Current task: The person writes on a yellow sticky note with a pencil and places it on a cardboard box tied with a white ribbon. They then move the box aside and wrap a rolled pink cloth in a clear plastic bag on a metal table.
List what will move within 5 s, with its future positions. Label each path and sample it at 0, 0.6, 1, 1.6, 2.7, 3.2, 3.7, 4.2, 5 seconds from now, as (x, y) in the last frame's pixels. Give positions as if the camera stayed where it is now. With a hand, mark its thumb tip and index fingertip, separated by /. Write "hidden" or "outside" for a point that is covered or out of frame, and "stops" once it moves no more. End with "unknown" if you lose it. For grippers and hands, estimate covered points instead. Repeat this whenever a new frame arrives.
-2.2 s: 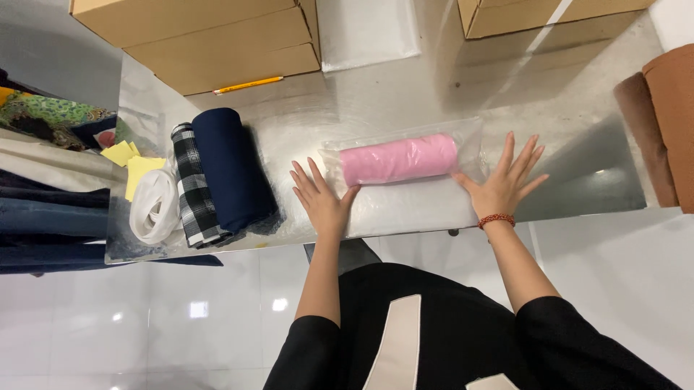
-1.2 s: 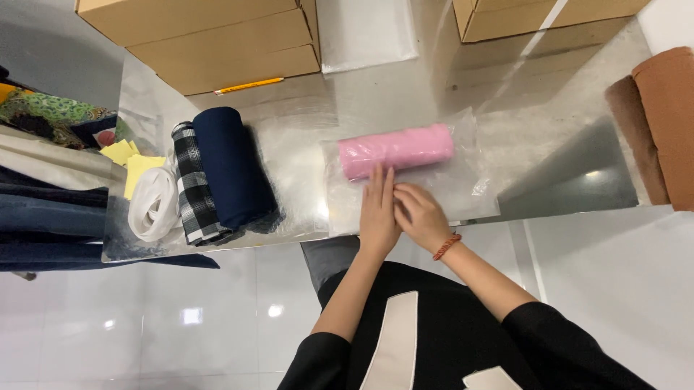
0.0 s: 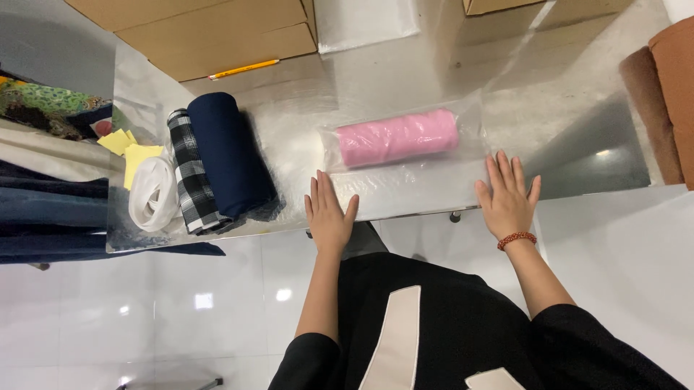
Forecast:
left hand: (356, 196)/(325, 175) (330, 179)/(312, 161) (329, 179)/(320, 164) (330, 179)/(321, 164) (329, 180)/(321, 165) (331, 182)/(321, 163) (330, 182)/(322, 164) (330, 181)/(322, 165) (328, 187)/(322, 179)
right hand: (479, 180)/(488, 159) (494, 134)/(501, 122) (484, 137)/(485, 137) (475, 138)/(480, 140) (473, 143)/(478, 136) (478, 122)/(481, 126) (482, 122)/(483, 122) (480, 126)/(479, 128) (488, 164)/(495, 162)

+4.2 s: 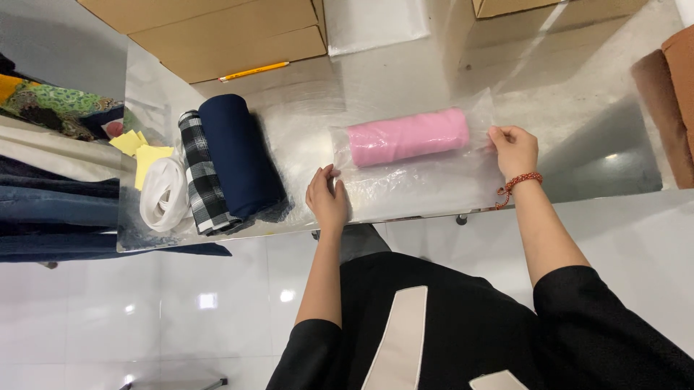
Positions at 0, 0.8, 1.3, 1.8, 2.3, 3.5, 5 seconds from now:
rolled pink cloth in a clear plastic bag: (408, 138) (410, 138) (410, 143) (413, 154) (414, 152) (413, 158) (423, 164)
left hand: (340, 183)/(332, 167) (338, 188)/(332, 181) (348, 218)/(335, 205) (335, 207)/(331, 199) (349, 191)/(344, 194) (346, 187)/(346, 188) (342, 188)/(344, 193)
right hand: (491, 128)/(490, 130) (500, 167)/(507, 165) (499, 200)/(508, 194) (506, 181)/(515, 177) (496, 172)/(509, 176) (506, 172)/(500, 178) (518, 168)/(514, 175)

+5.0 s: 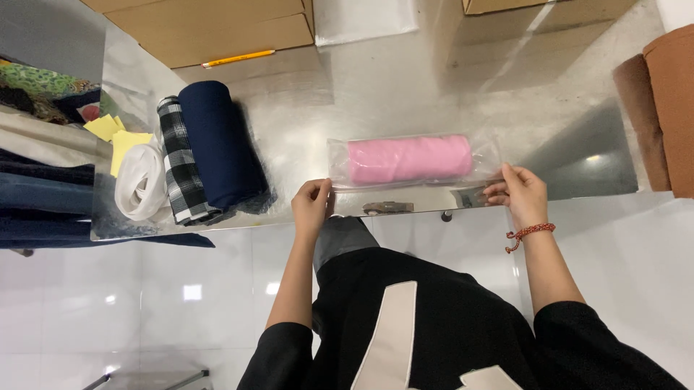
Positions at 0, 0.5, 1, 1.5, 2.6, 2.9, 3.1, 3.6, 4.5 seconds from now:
rolled pink cloth in a clear plastic bag: (410, 159) (407, 165) (401, 175) (400, 175) (395, 180) (417, 166) (471, 131) (569, 103) (570, 106)
right hand: (504, 167)/(499, 174) (500, 173)/(499, 177) (506, 190)/(502, 194) (429, 144)/(432, 146) (416, 216)/(414, 159) (433, 195)/(443, 146) (477, 164)/(504, 129) (555, 136)/(604, 119) (438, 147)/(450, 125)

